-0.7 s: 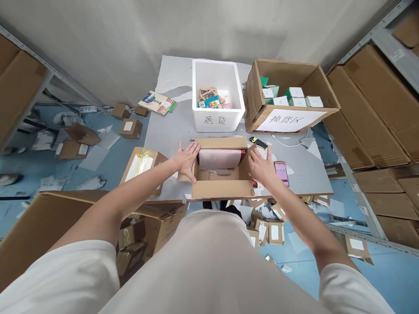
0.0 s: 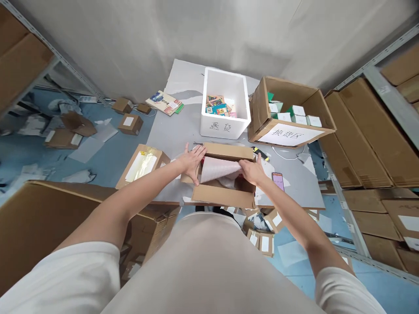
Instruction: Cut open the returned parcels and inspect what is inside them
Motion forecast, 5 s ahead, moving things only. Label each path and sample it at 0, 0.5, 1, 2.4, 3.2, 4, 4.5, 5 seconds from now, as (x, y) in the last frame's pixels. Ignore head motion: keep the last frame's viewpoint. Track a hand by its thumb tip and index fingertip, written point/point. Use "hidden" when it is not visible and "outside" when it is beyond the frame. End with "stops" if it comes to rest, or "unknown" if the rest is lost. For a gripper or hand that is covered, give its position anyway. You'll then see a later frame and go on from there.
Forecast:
brown cardboard box: (224, 175) (230, 182) (255, 193) stops
white foam wrapping sheet: (219, 169) (234, 160) (231, 131) (185, 149) stops
red book: hidden (244, 164) (243, 127) (241, 151) (246, 167) (234, 157) (245, 158) (231, 148)
left hand: (201, 182)/(208, 151) (204, 172)/(208, 146) (230, 143)/(223, 138) (217, 176)/(217, 163) (225, 185)/(243, 188) (210, 185)/(213, 175) (219, 177)/(228, 178) (215, 179)/(218, 168)
right hand: (241, 168)/(239, 168) (266, 156)/(259, 153) (277, 128)/(277, 106) (286, 140)/(278, 135) (275, 138)/(264, 133) (280, 129)/(274, 132) (286, 131)/(272, 123) (272, 121)/(265, 122)

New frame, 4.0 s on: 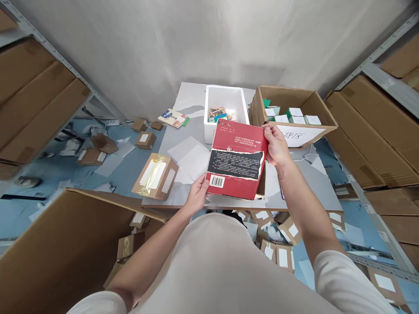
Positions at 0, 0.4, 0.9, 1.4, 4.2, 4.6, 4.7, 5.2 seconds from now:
brown cardboard box: (260, 185) (260, 185) (260, 185) (260, 185) (369, 202) outside outside outside
white foam wrapping sheet: (190, 159) (190, 159) (190, 159) (190, 159) (290, 146) (354, 216) (343, 230) (331, 253)
red book: (237, 160) (248, 160) (233, 152) (234, 160) (225, 117) stops
left hand: (210, 180)/(214, 174) (218, 174)/(227, 176) (212, 173)/(217, 166) (220, 170)/(218, 165) (293, 203)/(293, 180) (333, 253)/(328, 242) (327, 245)/(322, 248) (318, 289)/(314, 282)
right hand: (267, 126)/(264, 130) (271, 127)/(261, 122) (260, 120)/(256, 122) (267, 129)/(258, 129) (364, 269)/(407, 266) outside outside outside

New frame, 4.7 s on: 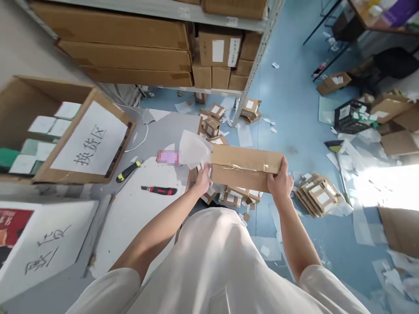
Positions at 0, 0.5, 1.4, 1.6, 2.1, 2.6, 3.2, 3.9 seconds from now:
brown cardboard box: (247, 168) (262, 181) hidden hidden hidden hidden hidden hidden
white foam wrapping sheet: (194, 149) (215, 160) hidden hidden hidden hidden hidden hidden
small parcel with yellow tape: outside outside outside outside outside outside (131, 243) (143, 230)
left hand: (208, 162)/(213, 162) (234, 180)/(235, 173) (153, 240)/(156, 242) (157, 239)/(160, 241) outside outside (123, 278)/(114, 277) (144, 261)/(137, 257)
right hand: (270, 171)/(284, 158) (279, 193)/(292, 188) (176, 167)/(173, 160) (175, 167)/(172, 160) (119, 253)/(111, 255) outside (148, 229)/(148, 214) (157, 220)/(152, 208)

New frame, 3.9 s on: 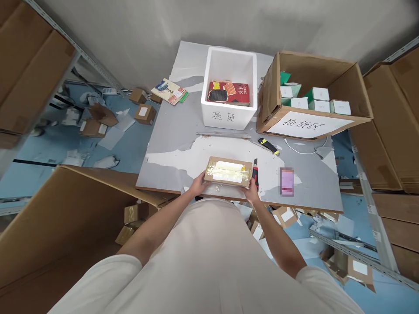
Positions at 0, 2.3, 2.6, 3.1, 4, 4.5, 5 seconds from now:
red and black utility knife: (255, 174) (255, 174) (255, 174) (255, 174) (255, 174) (255, 171) (265, 160)
left hand: (213, 183)/(210, 171) (205, 185)/(206, 174) (205, 178)/(205, 176) (208, 168)/(208, 173) (206, 174)/(204, 177) (209, 167)/(204, 169) (215, 179)/(213, 169)
right hand: (239, 186)/(245, 177) (238, 190)/(241, 174) (239, 184)/(239, 177) (245, 172)/(239, 174) (243, 178)/(242, 177) (250, 172)/(250, 172) (260, 168)/(264, 158)

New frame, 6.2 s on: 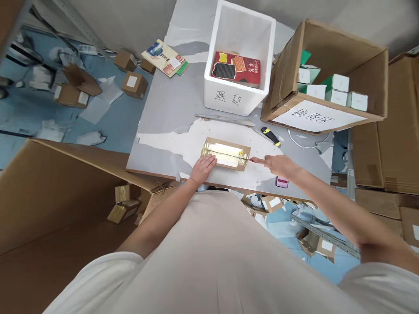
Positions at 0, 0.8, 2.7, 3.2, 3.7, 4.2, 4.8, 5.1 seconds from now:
small parcel with yellow tape: (226, 154) (228, 155) (212, 149) (209, 151) (214, 156) stops
red and black utility knife: (259, 160) (257, 173) (231, 157) (225, 177) (252, 163) (246, 178) (246, 188) (258, 183)
left hand: (210, 164)/(218, 161) (220, 170)/(221, 141) (204, 167)/(200, 156) (205, 136)/(202, 124) (200, 164)/(197, 140) (207, 173)/(211, 146) (209, 168)/(212, 144) (209, 170)/(211, 143)
right hand: (265, 163)/(250, 158) (257, 176)/(258, 165) (230, 158)/(227, 156) (226, 176)/(225, 172) (246, 164)/(250, 159) (242, 179)/(247, 165) (241, 190)/(243, 174) (251, 184)/(259, 171)

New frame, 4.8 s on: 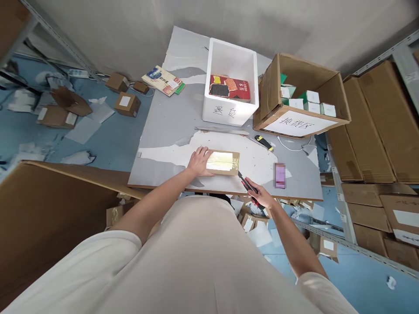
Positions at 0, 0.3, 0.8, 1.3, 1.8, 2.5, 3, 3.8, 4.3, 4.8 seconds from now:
small parcel with yellow tape: (221, 162) (221, 163) (221, 167) (222, 166) (225, 167) (225, 161) (224, 160) (229, 163) stops
red and black utility knife: (251, 190) (260, 184) (250, 169) (246, 170) (252, 171) (228, 159) (226, 159) (260, 177) (257, 170) (254, 172)
left hand: (214, 175)/(215, 153) (215, 177)/(214, 151) (204, 166)/(200, 161) (204, 168)/(201, 163) (206, 171)/(204, 171) (210, 169)/(216, 167) (210, 169)/(216, 166) (218, 174)/(219, 153) (219, 174)/(219, 149) (220, 172)/(219, 149)
right hand: (247, 192)/(246, 177) (255, 186)/(260, 174) (243, 170)/(247, 168) (240, 173)/(245, 171) (243, 173)/(249, 174) (233, 165)/(227, 154) (234, 166)/(221, 157) (258, 178)/(259, 167) (258, 175)/(256, 164) (257, 179)/(254, 167)

